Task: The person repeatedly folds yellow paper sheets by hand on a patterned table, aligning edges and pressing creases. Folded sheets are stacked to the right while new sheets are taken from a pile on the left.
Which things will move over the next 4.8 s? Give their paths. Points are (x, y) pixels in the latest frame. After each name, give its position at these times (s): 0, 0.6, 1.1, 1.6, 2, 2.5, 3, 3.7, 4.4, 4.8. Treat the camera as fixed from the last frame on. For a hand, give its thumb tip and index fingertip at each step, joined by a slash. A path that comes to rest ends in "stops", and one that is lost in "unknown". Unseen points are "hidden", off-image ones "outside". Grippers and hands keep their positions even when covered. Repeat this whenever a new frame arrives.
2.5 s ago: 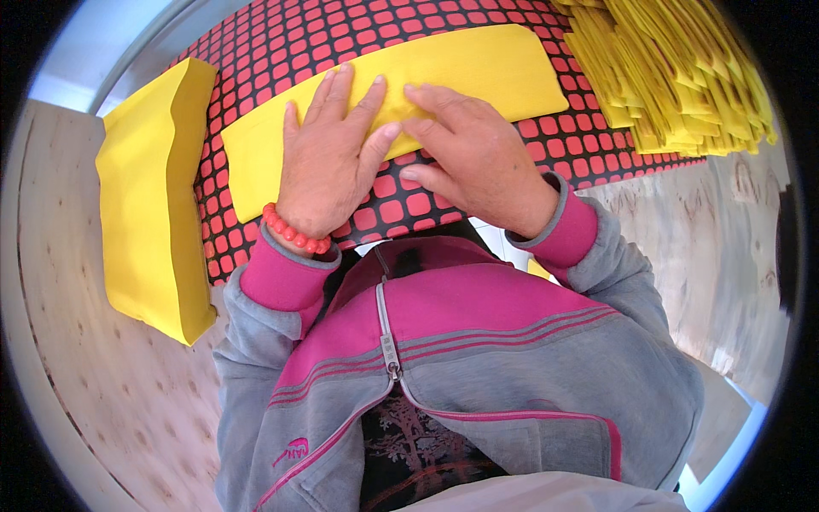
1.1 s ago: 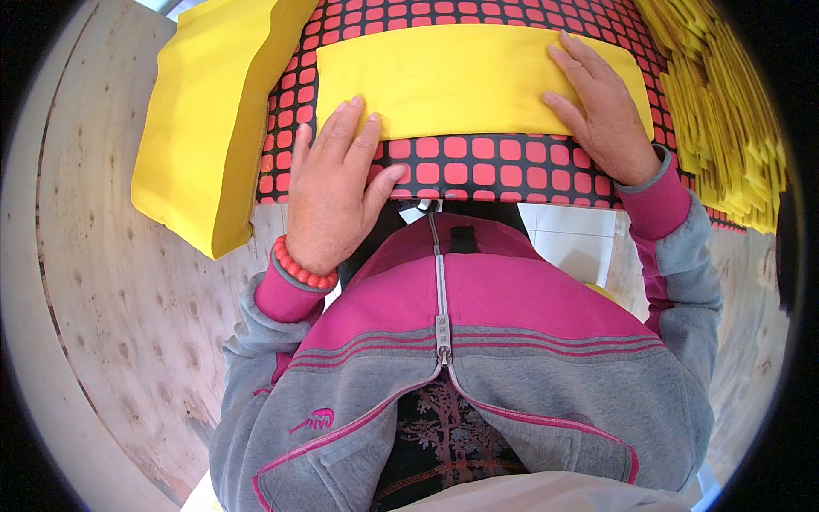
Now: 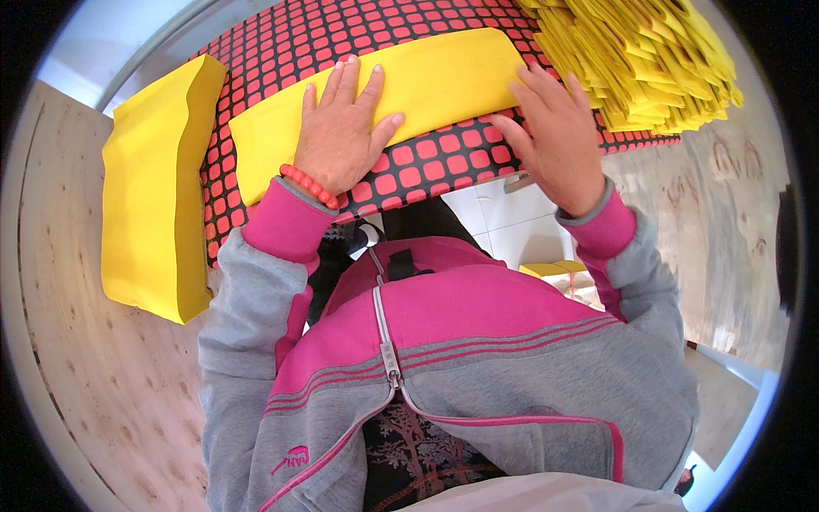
folded yellow paper sheet: (390, 96) (369, 100) (382, 95) (375, 97) (366, 103) (382, 102) (390, 175) (332, 93) (342, 67) (348, 106)
left hand: (394, 116)/(374, 69) (304, 127)/(269, 94) (387, 105)/(367, 64) (286, 126)/(250, 101) (320, 147)/(285, 110) (394, 247)/(421, 235) (385, 200)/(413, 182) (251, 73)/(275, 18) (310, 92)/(327, 69) (298, 147)/(301, 152)
right hand: (495, 123)/(507, 85) (466, 68)/(471, 37) (391, 84)/(385, 56) (484, 51)/(487, 25) (456, 64)/(449, 38) (501, 65)/(504, 50) (491, 159)/(478, 176) unknown

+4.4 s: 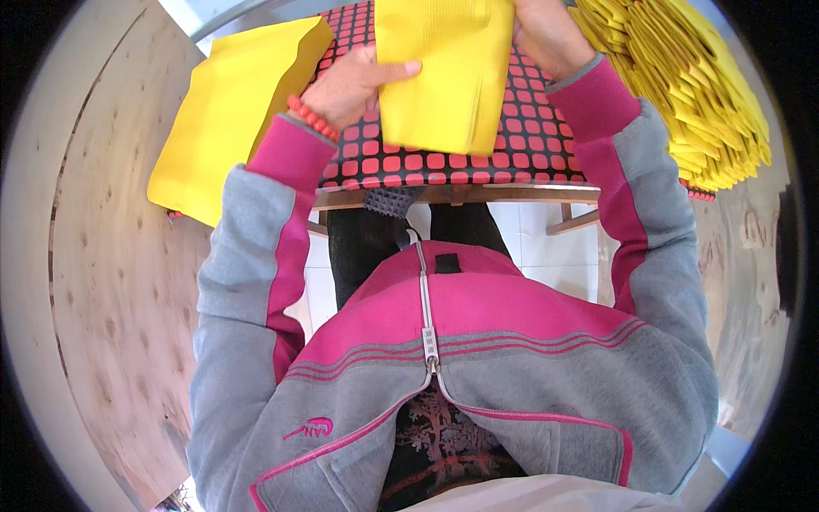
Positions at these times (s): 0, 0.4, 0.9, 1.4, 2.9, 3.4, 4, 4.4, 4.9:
folded yellow paper sheet: (444, 58) (436, 96) (442, 96) (444, 102) (433, 120) (435, 101) (483, 97) (499, 108) (498, 111)
left hand: (415, 67)/(429, 57) (385, 115)/(385, 123) (431, 134)/(430, 81) (431, 161)/(429, 99) (384, 190)/(406, 163) (405, 180)/(425, 155) (502, 192)/(514, 164) (528, 227)/(552, 186) (467, 225)/(476, 214)
right hand: outside (483, 56)/(469, 65) (441, 57)/(431, 39) (433, 53)/(422, 32) (441, 21)/(436, 8) outside (588, 221)/(557, 220) (554, 191)/(509, 174) (508, 189)/(507, 165)

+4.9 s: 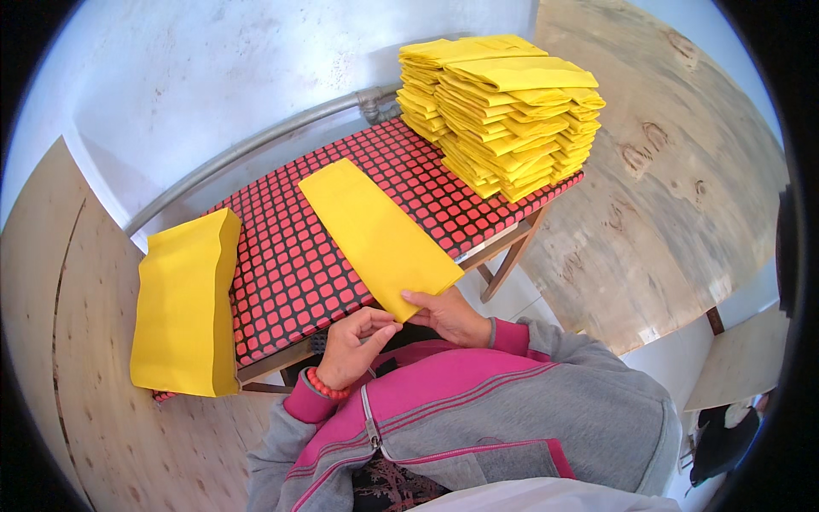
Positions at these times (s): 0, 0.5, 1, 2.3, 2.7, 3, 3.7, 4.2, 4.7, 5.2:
folded yellow paper sheet: (375, 237) (400, 226) (412, 212) (545, 43) (535, 50) (534, 53) hidden hidden hidden hidden
dark gray textured mat: (331, 338) (331, 338) (331, 338) (331, 338) (331, 338) (331, 338) (331, 338) (325, 341) (319, 332) (315, 325)
left hand: (390, 329)/(393, 319) (406, 335)/(410, 333) (378, 342)/(387, 342) (363, 369)/(367, 368) (362, 371)/(366, 370) (359, 371)/(366, 371) (359, 367)/(363, 367) (316, 406)/(322, 403) (335, 387)/(340, 385) (334, 386)/(339, 383)
right hand: (407, 289)/(401, 272) (461, 260)/(450, 253) (473, 247)/(470, 244) (590, 66)/(581, 64) (578, 64)/(572, 65) (585, 65)/(580, 74) (501, 259)/(497, 272) (356, 337)/(351, 334) (329, 309)/(327, 298) (333, 314)/(330, 302)

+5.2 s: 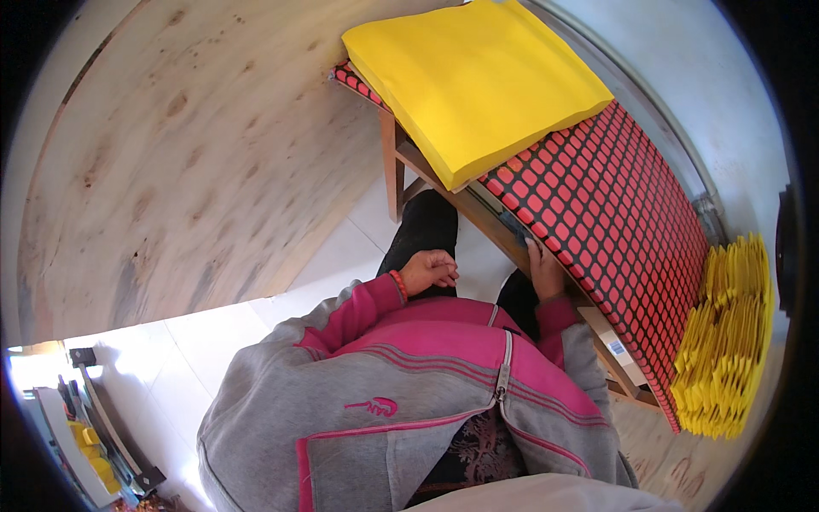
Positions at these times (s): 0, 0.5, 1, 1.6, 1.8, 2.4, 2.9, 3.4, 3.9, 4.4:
dark gray textured mat: (514, 225) (518, 219) (515, 225) hidden hidden hidden (519, 230) (525, 248) (525, 248) hidden
left hand: (453, 266)/(455, 268) (457, 268)/(460, 270) (454, 267)/(458, 270) (449, 266)/(449, 269) (443, 271)/(442, 272) (412, 280)/(413, 279) (370, 221)/(375, 216) (419, 120)/(444, 111) (429, 121)/(453, 118) (436, 126)/(459, 117)
right hand: (530, 239)/(538, 231) (531, 240)/(537, 238) (529, 237)/(540, 224) (523, 239)/(533, 229) (521, 241)/(533, 229) (521, 242)/(530, 231) (524, 259)/(527, 252) (507, 219)/(525, 204) (478, 214)/(481, 144) (484, 192)/(484, 136)

